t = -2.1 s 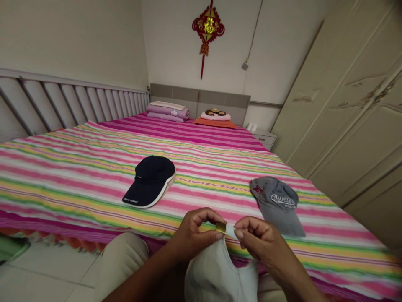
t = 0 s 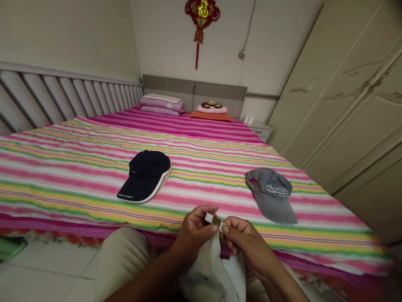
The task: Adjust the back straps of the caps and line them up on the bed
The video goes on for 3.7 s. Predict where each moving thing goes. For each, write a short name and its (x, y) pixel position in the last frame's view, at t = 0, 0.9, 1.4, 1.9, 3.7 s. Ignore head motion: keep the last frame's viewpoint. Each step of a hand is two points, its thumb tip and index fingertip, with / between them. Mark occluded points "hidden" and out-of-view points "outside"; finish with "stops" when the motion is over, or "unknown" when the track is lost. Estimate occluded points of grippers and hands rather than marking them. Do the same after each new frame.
white cap with polo logo: (213, 270) (213, 273) (213, 276) (211, 275) (225, 234)
left hand: (218, 226)/(216, 209) (219, 232)/(215, 219) (215, 229)/(218, 223) (215, 231)/(215, 233) (181, 205)/(193, 203)
right hand: (222, 223)/(228, 238) (222, 225)/(227, 238) (223, 226)/(229, 238) (224, 223)/(227, 236) (251, 191)/(235, 195)

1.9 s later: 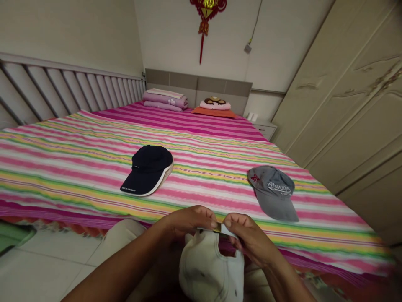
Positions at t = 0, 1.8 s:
white cap with polo logo: (211, 267) (226, 228)
left hand: (216, 225)/(215, 227) (182, 199)/(195, 198)
right hand: (224, 218)/(227, 231) (253, 188)/(237, 191)

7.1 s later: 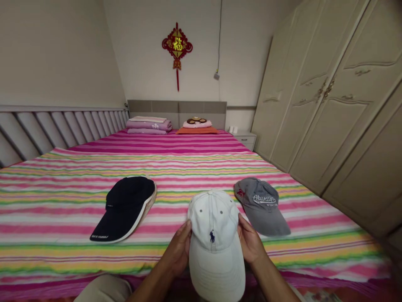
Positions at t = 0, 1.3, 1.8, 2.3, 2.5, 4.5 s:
white cap with polo logo: (215, 240) (222, 195) (224, 202) stops
left hand: (192, 220)/(199, 215) (208, 184)/(213, 185) (215, 192)/(215, 197) (214, 206)/(211, 199) (213, 221)/(211, 210) (110, 231)/(110, 221)
right hand: (236, 213)/(227, 213) (238, 215)/(241, 210) (241, 221)/(243, 220) (245, 222)/(246, 223) (244, 229)/(245, 234) unknown

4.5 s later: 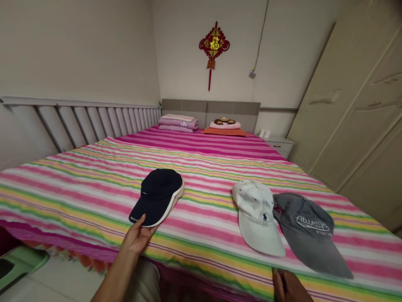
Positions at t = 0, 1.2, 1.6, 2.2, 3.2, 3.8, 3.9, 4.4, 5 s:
navy baseball cap: (157, 195) (146, 193) (145, 191) (172, 182) (205, 274) (207, 289) (205, 287) outside outside
left hand: (146, 215)/(146, 206) (130, 220)/(128, 223) (131, 212)/(128, 215) (155, 216)/(151, 203) (168, 252)/(175, 246) (166, 262)/(172, 248) (164, 262)/(172, 245) (185, 263)/(192, 249) (197, 264)/(201, 257)

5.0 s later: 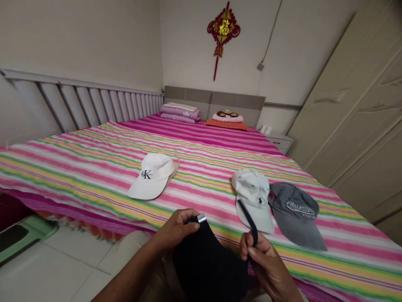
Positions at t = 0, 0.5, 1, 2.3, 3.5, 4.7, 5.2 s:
navy baseball cap: (209, 266) (211, 276) (211, 277) (212, 281) stops
left hand: (201, 227)/(203, 223) (216, 234)/(215, 233) (220, 247)/(219, 234) (212, 235)/(214, 229) (212, 242)/(212, 233) (215, 246)/(217, 235) (217, 248)/(219, 236)
right hand: (249, 246)/(248, 245) (228, 235)/(225, 240) (221, 234)/(222, 244) (222, 237)/(223, 249) (223, 236)/(224, 244) (218, 236)/(220, 235) (215, 237)/(215, 228)

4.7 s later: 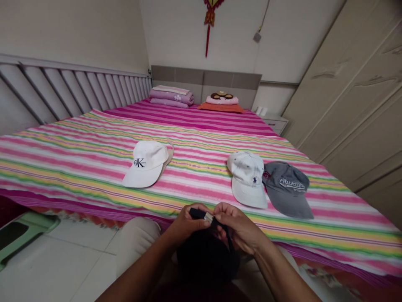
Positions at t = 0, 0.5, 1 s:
right hand: (214, 215)/(216, 214) (211, 216)/(211, 208) (211, 221)/(210, 207)

